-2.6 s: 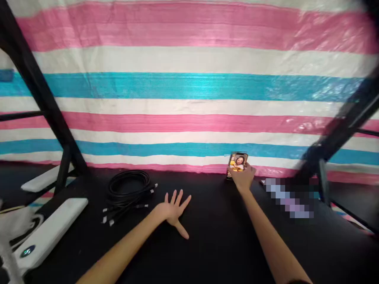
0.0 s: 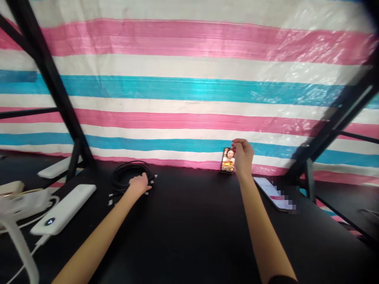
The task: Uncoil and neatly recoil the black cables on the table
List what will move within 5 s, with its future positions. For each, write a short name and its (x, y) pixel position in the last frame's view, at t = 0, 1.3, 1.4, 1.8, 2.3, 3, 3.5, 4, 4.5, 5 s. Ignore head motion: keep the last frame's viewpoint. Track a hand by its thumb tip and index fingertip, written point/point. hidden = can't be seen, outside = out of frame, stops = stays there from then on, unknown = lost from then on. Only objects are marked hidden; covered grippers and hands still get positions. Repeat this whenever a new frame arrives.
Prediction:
black coiled cable: (131, 175) (143, 170) (141, 171) (138, 178) (135, 179) (138, 178) (165, 215) (198, 246) (191, 234) (183, 237)
left hand: (152, 181)/(149, 177) (133, 162)/(130, 158) (131, 163)/(127, 159) (123, 166)/(120, 164) (125, 173)/(121, 169) (129, 162)/(128, 158) (146, 199)/(145, 184) (158, 215)/(156, 204) (173, 218)/(177, 227) (141, 222)/(150, 214)
right hand: (235, 144)/(231, 142) (155, 174)/(157, 173) (155, 173)/(156, 172) (157, 177)/(159, 177) (158, 194)/(157, 190) (161, 201)/(160, 195) (186, 207)/(183, 198) (224, 223)/(215, 213) (211, 225)/(209, 217) (225, 226)/(219, 222)

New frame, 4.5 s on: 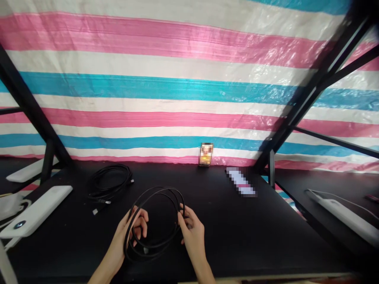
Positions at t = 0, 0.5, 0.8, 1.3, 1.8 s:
black coiled cable: (155, 222) (147, 220) (141, 224) (127, 252) (145, 214)
left hand: (141, 209)/(146, 217) (103, 216)/(117, 208) (3, 227)/(27, 224) outside (91, 241)/(110, 218)
right hand: (178, 212)/(180, 206) (187, 213)/(186, 209) (207, 217)/(207, 208) (223, 230)/(224, 216) (170, 227)/(173, 212)

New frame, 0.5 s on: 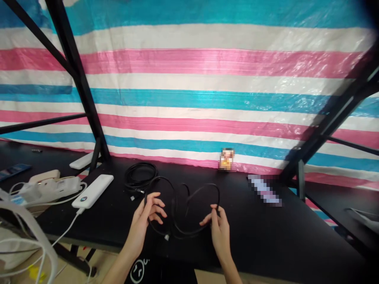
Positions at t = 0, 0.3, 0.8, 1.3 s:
black coiled cable: (181, 209) (179, 209) (175, 224) (180, 203)
left hand: (152, 197)/(158, 195) (98, 192)/(106, 194) (62, 192)/(77, 194) (151, 211)/(156, 200)
right hand: (214, 209)/(211, 207) (235, 214)/(233, 208) (251, 227)/(252, 216) (199, 218)/(200, 208)

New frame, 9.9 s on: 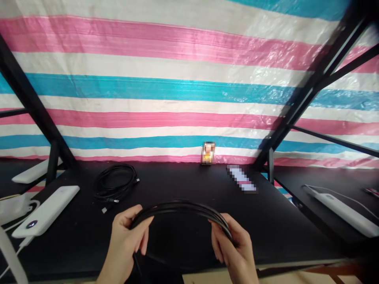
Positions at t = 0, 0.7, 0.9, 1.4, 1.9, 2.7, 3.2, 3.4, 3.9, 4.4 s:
black coiled cable: (181, 225) (167, 207) (163, 228) (164, 239) (169, 244) (151, 244) (150, 228) (159, 213) (181, 204) (162, 227)
left hand: (155, 211)/(143, 234) (146, 210)/(137, 250) (138, 214)/(134, 225) (144, 223)/(144, 233) (148, 234)/(145, 215) (136, 233)/(131, 242) (123, 214)/(110, 250) (123, 204)/(115, 241) (166, 217)/(171, 213) (140, 207)/(146, 224)
right hand: (210, 221)/(204, 224) (196, 214)/(194, 218) (198, 217)/(200, 199) (194, 221)/(196, 202) (203, 222)/(200, 212) (180, 228)/(177, 222) (182, 222)/(179, 225) (196, 214)/(192, 241) (199, 217)/(203, 253) (182, 210)/(195, 195)

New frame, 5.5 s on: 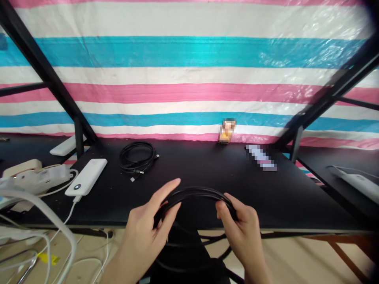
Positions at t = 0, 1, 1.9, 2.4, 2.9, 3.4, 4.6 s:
black coiled cable: (194, 221) (208, 194) (183, 182) (189, 171) (189, 175) (186, 176) (180, 170)
left hand: (176, 208)/(177, 185) (176, 190)/(169, 181) (170, 178)/(159, 173) (177, 189)/(179, 175) (173, 169)/(173, 158) (174, 164)/(174, 160) (172, 156)/(169, 153)

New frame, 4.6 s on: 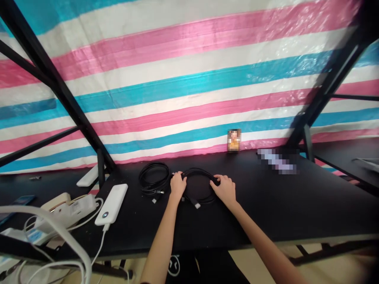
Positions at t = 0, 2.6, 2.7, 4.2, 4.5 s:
black coiled cable: (198, 185) (222, 191) (246, 196) (231, 197) (226, 201)
left hand: (187, 172)/(184, 170) (165, 184)/(172, 184) (180, 181)/(186, 184) (204, 186)/(198, 186) (208, 199)/(203, 193)

